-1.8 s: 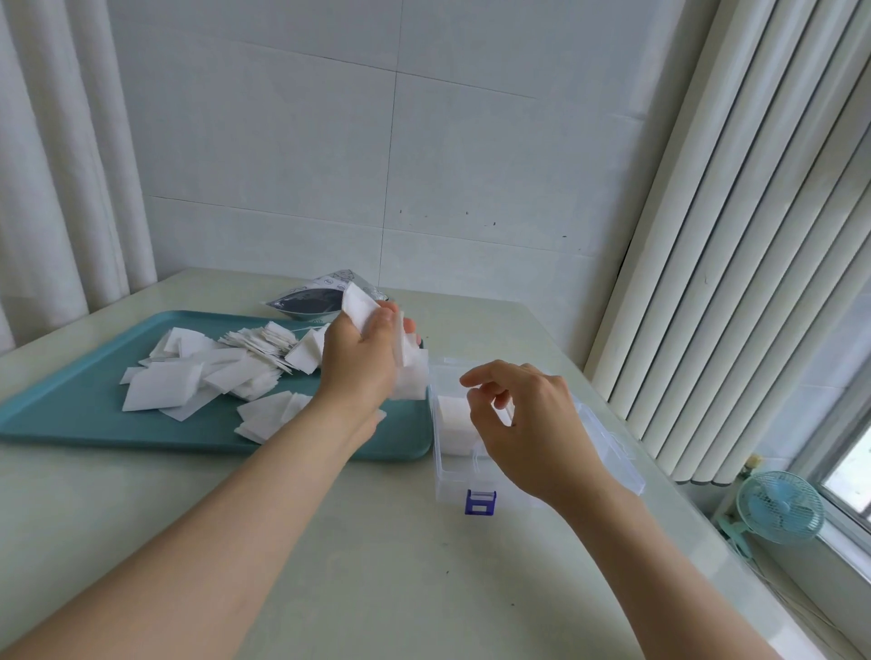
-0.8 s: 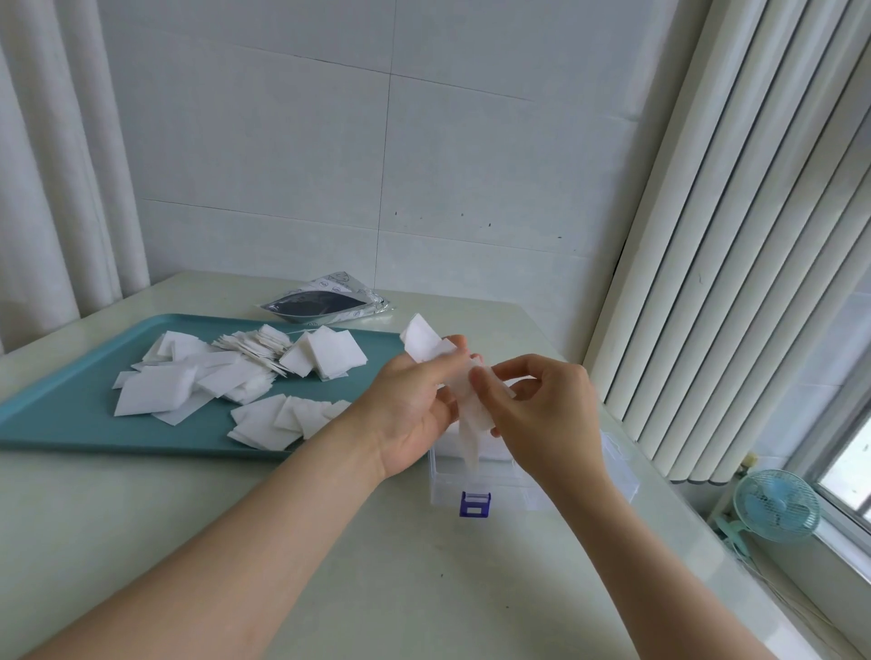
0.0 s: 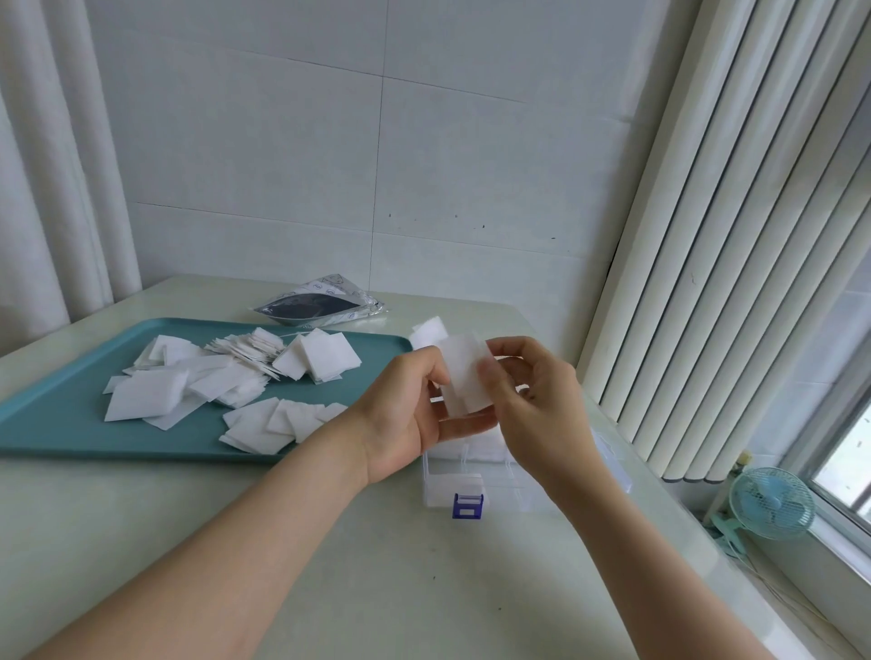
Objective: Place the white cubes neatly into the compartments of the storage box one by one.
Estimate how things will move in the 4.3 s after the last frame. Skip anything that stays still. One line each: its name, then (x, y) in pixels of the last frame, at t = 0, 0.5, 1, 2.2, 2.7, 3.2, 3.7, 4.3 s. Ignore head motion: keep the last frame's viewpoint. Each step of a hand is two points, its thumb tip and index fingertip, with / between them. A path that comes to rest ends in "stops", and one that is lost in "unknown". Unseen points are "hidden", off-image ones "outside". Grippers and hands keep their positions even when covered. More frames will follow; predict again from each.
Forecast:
stack of white pads: (457, 370) (447, 373) (464, 384) (443, 385) (439, 389) (409, 360) (445, 372) (456, 387)
single white pad: (453, 489) (453, 489) (453, 489) (453, 489) (444, 485) (458, 398) hidden hidden
left hand: (450, 384)/(495, 367) (473, 374)/(485, 381) (486, 390)/(487, 401) (462, 374)/(456, 396) (452, 381)/(456, 402) (434, 333)/(440, 375) (488, 353)/(502, 376) (485, 398)/(501, 400)
right hand: (489, 360)/(481, 354) (442, 437)/(462, 305) (442, 422)/(455, 333) (478, 437)/(514, 458) (464, 461)/(496, 478) (469, 391)/(458, 376) (489, 383)/(474, 378) (434, 429)/(443, 340)

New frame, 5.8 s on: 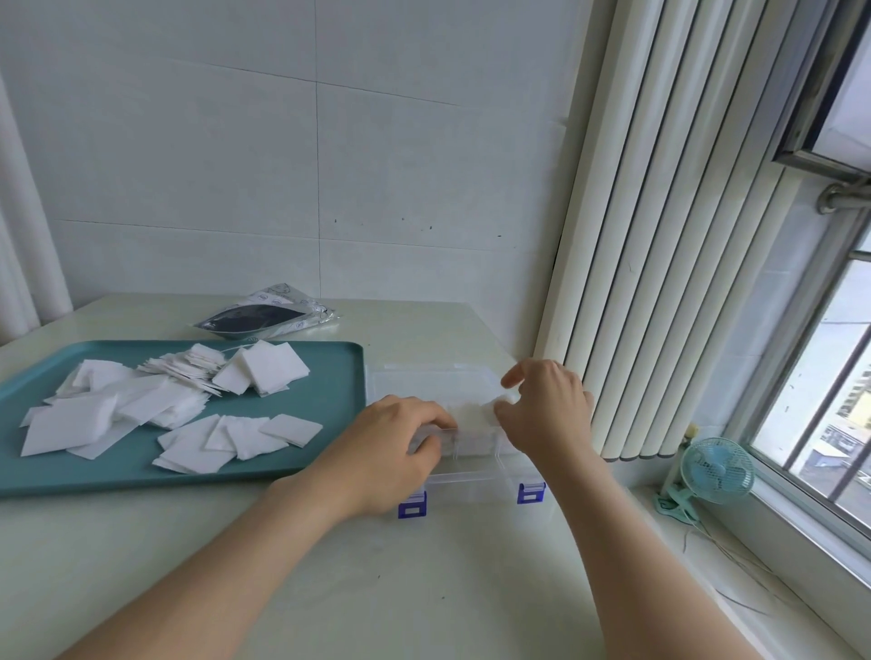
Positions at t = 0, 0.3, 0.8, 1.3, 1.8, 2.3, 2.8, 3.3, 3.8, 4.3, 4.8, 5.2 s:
stack of white pads: (231, 441) (231, 441) (231, 441) (231, 441) (186, 424) (194, 432) (216, 434) (195, 431) (206, 381) (193, 381) (207, 393) (199, 410)
left hand: (434, 429)/(460, 422) (437, 425)/(460, 421) (347, 385)/(368, 384) (238, 399)/(277, 392) (214, 408)/(210, 414) (246, 424)/(251, 423) (261, 431)/(284, 422) (238, 432)/(263, 417) (242, 387)/(242, 385) (274, 386)/(280, 366) (209, 391)/(237, 401) (235, 451)/(227, 425)
right hand: (509, 396)/(504, 381) (514, 394)/(520, 416) (442, 390)/(432, 383) (320, 430)/(305, 425) (248, 437)/(273, 418) (314, 437)/(300, 424) (317, 417)/(308, 389) (261, 436)/(298, 439) (302, 389)/(300, 400) (298, 371)/(285, 366) (307, 386)/(292, 383) (307, 402)/(284, 392)

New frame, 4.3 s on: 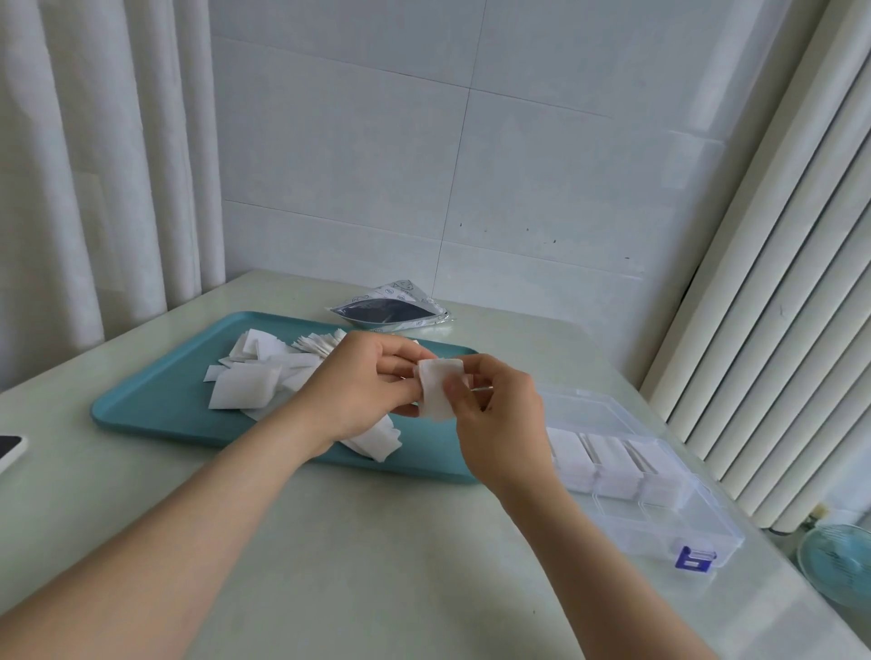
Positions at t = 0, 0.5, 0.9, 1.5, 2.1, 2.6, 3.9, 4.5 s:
stack of white pads: (438, 388) (442, 399) (430, 412) (428, 416) (426, 399) (434, 388) (441, 394) (518, 381)
left hand: (431, 388)/(438, 369) (369, 382)/(391, 395) (383, 443)/(372, 414) (391, 451)/(355, 434) (403, 430)/(436, 395) (419, 364)/(422, 383) (460, 408)/(465, 394) (542, 404)/(525, 361)
right hand: (455, 377)/(444, 370) (460, 393)/(445, 387) (458, 409)/(434, 394) (456, 416)/(427, 401) (432, 407)/(426, 371) (446, 388)/(447, 371) (413, 425)/(446, 376) (535, 370)/(517, 363)

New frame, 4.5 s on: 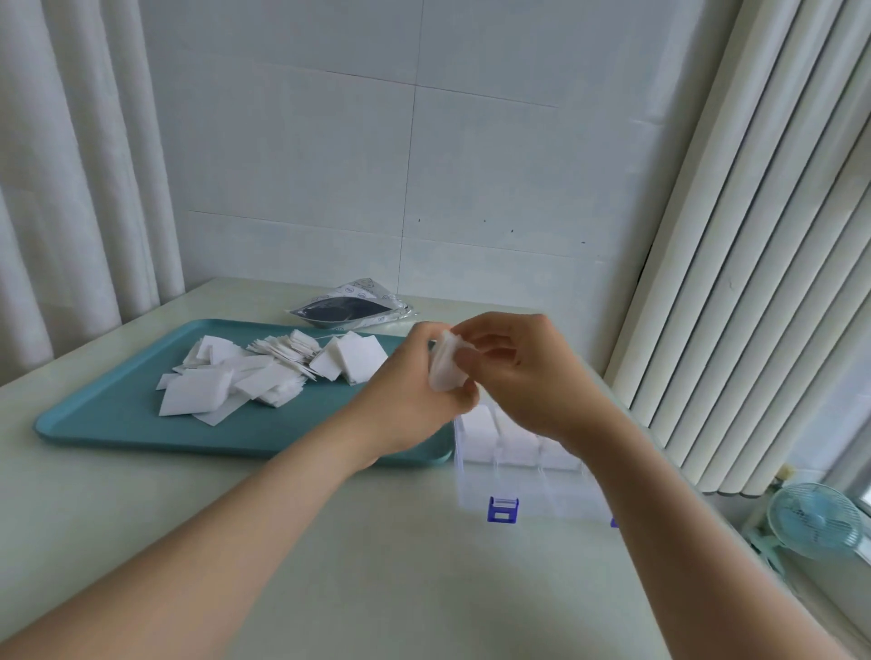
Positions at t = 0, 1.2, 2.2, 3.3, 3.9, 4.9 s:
stack of white pads: (446, 362) (481, 478) hidden (479, 480) stops
stack of white pads: hidden hidden (337, 351) (381, 400) (402, 418) (421, 392)
left hand: (477, 384)/(462, 344) (419, 413)/(462, 402) (298, 361)/(281, 362) (355, 354)/(372, 363) (374, 385)/(367, 384) (404, 420)/(392, 401)
right hand: (468, 352)/(451, 346) (485, 431)/(513, 451) (337, 347)/(347, 325) (347, 414)/(375, 360) (394, 432)/(407, 406) (441, 376)/(417, 369)

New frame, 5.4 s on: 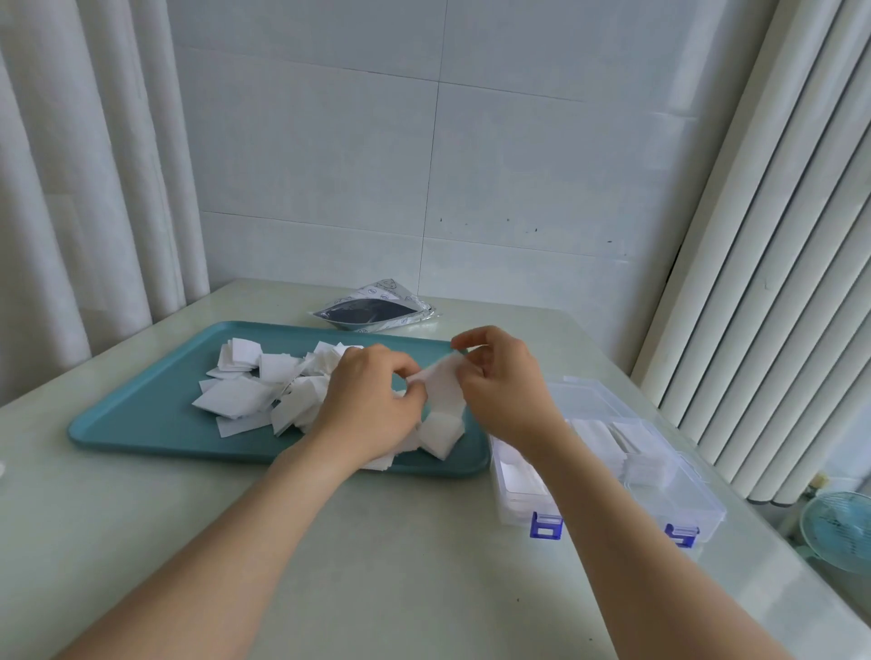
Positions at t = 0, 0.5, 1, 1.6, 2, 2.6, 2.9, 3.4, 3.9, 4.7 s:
stack of white pads: (440, 380) (410, 386) (403, 384) (401, 366) (452, 377) (485, 398) (502, 410) (538, 425) (533, 473) (526, 486)
left hand: (418, 377)/(425, 385) (420, 360)/(464, 376) (427, 370)/(438, 370) (441, 369)/(438, 385) (480, 372)/(454, 387) (507, 410)/(526, 414) (513, 408)/(510, 363) (470, 429)/(503, 422) (480, 443)/(504, 447) (429, 400)/(424, 405)
right hand: (472, 370)/(454, 348) (433, 360)/(430, 347) (388, 421)/(387, 360) (396, 423)/(427, 396) (492, 406)/(455, 362) (486, 381)/(474, 369) (523, 405)/(489, 388) (548, 399)/(521, 394) (546, 444)/(527, 438) (531, 414)/(525, 430)

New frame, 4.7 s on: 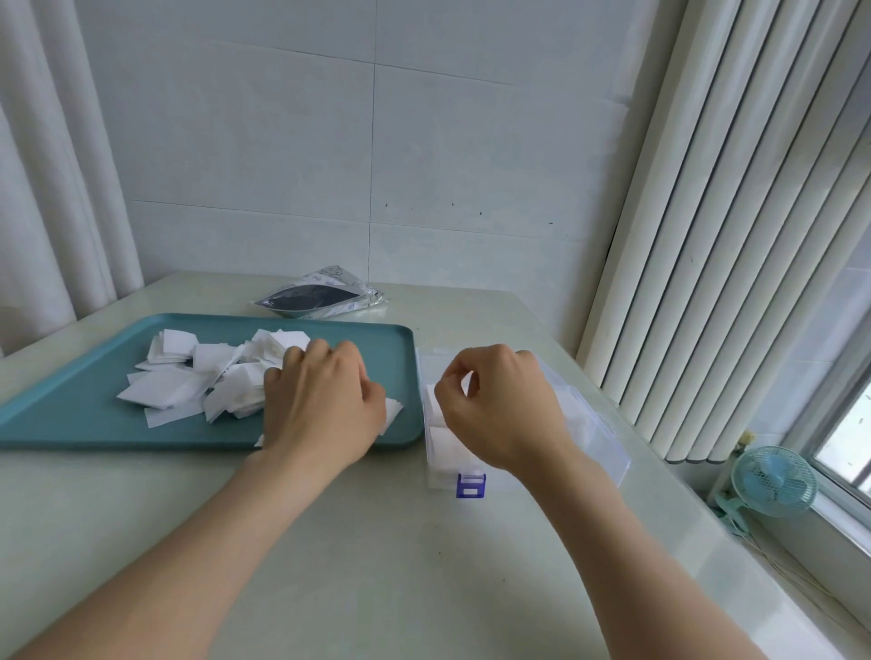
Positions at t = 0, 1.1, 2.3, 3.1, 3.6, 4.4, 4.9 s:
small bunch of white pads: hidden hidden (319, 333) (369, 377) (348, 340) (327, 344) (349, 393)
single white pad: hidden (368, 411) (353, 385) (383, 404) (334, 506) (345, 507) (377, 381)
left hand: (363, 378)/(357, 382) (303, 332)/(314, 314) (316, 326)/(324, 325) (387, 345)/(406, 361) (373, 344)/(383, 357) (357, 313)/(360, 359) (363, 312)/(398, 387)
right hand: (455, 383)/(450, 399) (385, 418)/(374, 403) (380, 390)/(376, 397) (392, 395)/(394, 403) (355, 463)/(360, 455) (331, 507)/(328, 451) (370, 392)/(369, 359)

